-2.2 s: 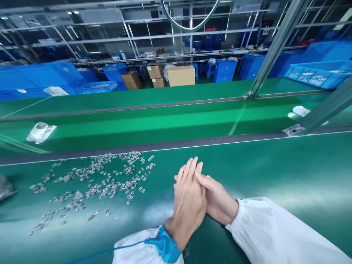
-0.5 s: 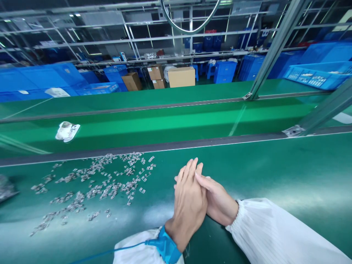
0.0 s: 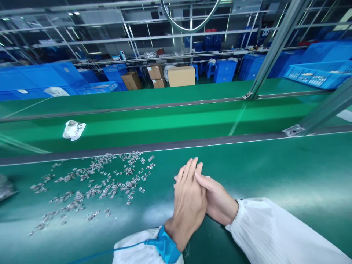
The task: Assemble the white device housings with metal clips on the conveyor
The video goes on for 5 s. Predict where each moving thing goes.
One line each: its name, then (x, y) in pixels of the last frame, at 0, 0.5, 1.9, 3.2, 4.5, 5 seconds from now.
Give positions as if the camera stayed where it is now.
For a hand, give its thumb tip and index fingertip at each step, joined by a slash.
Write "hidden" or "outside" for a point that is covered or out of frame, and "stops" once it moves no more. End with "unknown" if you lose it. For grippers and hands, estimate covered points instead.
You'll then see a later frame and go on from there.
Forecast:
white device housing: (74, 131) (74, 131) (74, 131) (74, 131) hidden (233, 170)
right hand: (195, 171)/(183, 168) (196, 172)/(183, 169) (196, 172)/(183, 168) (197, 175)/(184, 174) (204, 163)/(194, 161) (223, 147)/(209, 148)

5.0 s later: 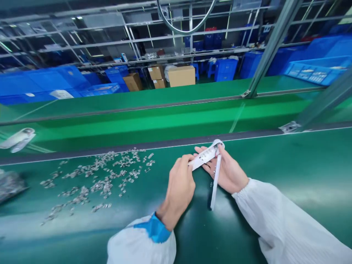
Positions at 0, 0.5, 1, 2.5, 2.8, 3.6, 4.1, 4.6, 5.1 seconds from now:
white device housing: (211, 158) (219, 159) (212, 160) (201, 154) (204, 159) (198, 164) (204, 157) (209, 151) (205, 148)
left hand: (194, 165)/(197, 161) (215, 186)/(211, 173) (205, 171)/(199, 159) (198, 166)/(193, 153) (201, 171)/(200, 165) (194, 163)/(198, 189) (208, 173)/(210, 172) (207, 175)/(206, 177) (184, 161)/(184, 156)
right hand: (218, 143)/(204, 145) (220, 143)/(210, 145) (209, 147)/(208, 164) (212, 150)/(202, 146) (215, 148)/(202, 152) (213, 151)/(197, 153) (207, 153)/(204, 149) (204, 159)/(207, 148) (210, 155)/(211, 151)

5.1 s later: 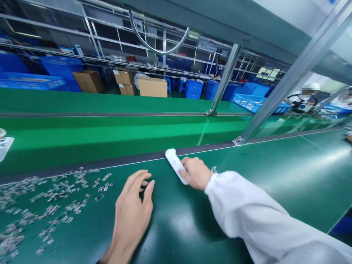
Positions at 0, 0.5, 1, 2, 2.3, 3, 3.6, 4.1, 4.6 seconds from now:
white device housing: (176, 165) (199, 131) (230, 130) stops
left hand: (154, 181)/(153, 176) (151, 182)/(152, 177) (121, 185)/(122, 179) (154, 193)/(156, 181) (154, 193)/(156, 180) (154, 193)/(157, 181) (151, 196)/(154, 180) unknown
right hand: (181, 171)/(182, 167) (199, 137)/(201, 131) (161, 196)/(161, 186) (163, 190)/(157, 181) stops

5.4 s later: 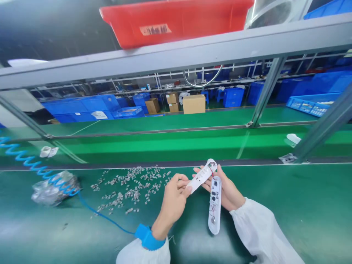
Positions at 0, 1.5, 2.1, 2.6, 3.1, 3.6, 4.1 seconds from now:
white device housing: (210, 187) (217, 180) (213, 172) (211, 177) (212, 176) (213, 178) (209, 179)
left hand: (194, 185)/(189, 182) (212, 187)/(215, 177) (214, 187)/(211, 171) (208, 177)/(211, 172) (213, 186)/(208, 173) (213, 188)/(212, 182) (211, 180)/(210, 196)
right hand: (215, 164)/(201, 165) (221, 169)/(215, 182) (216, 175)/(210, 167) (215, 174)/(216, 170) (223, 168)/(212, 167) (225, 168)/(213, 167) (217, 173)/(208, 173)

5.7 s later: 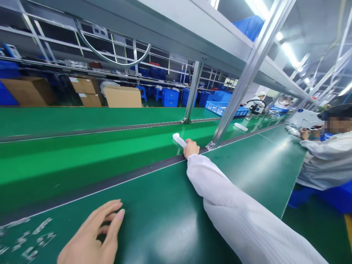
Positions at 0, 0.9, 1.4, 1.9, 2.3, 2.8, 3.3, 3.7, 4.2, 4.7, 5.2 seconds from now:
white device housing: (180, 141) (167, 157) (167, 157) (167, 157) hidden hidden hidden hidden hidden hidden hidden
pile of small metal clips: (27, 238) (27, 238) (27, 238) (27, 238) (27, 238) outside outside outside outside hidden outside
right hand: (182, 144)/(185, 140) (101, 247)/(87, 244) (101, 250)/(87, 243) (101, 251)/(86, 250) (100, 257)/(81, 263) (97, 260)/outside outside outside stops

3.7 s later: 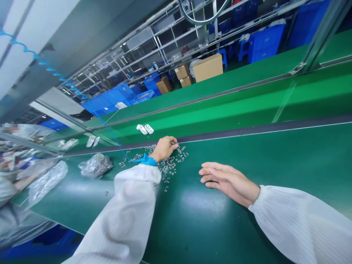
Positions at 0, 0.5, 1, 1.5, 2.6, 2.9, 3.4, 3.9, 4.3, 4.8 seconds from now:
white device housing: (145, 129) (145, 129) (145, 129) (145, 129) (168, 116) (192, 121) (244, 137) (237, 136) (223, 134) (221, 133)
pile of small metal clips: (166, 161) (154, 163) (149, 165) (157, 165) (158, 160) stops
left hand: (177, 145)/(177, 145) (185, 164)/(184, 151) (174, 155)/(175, 152) (171, 155)/(170, 155) (170, 120)/(170, 119) (195, 139)/(194, 130) (236, 169)/(234, 160) (230, 161)/(232, 149) (224, 157)/(226, 143) (225, 159)/(226, 142)
right hand: (210, 167)/(202, 165) (209, 167)/(202, 166) (210, 167)/(202, 165) (210, 168)/(202, 165) (220, 156)/(212, 153) (241, 136)/(234, 132) (246, 132)/(236, 134) (238, 136)/(237, 151) (231, 141)/(223, 140) (232, 144)/(223, 138)

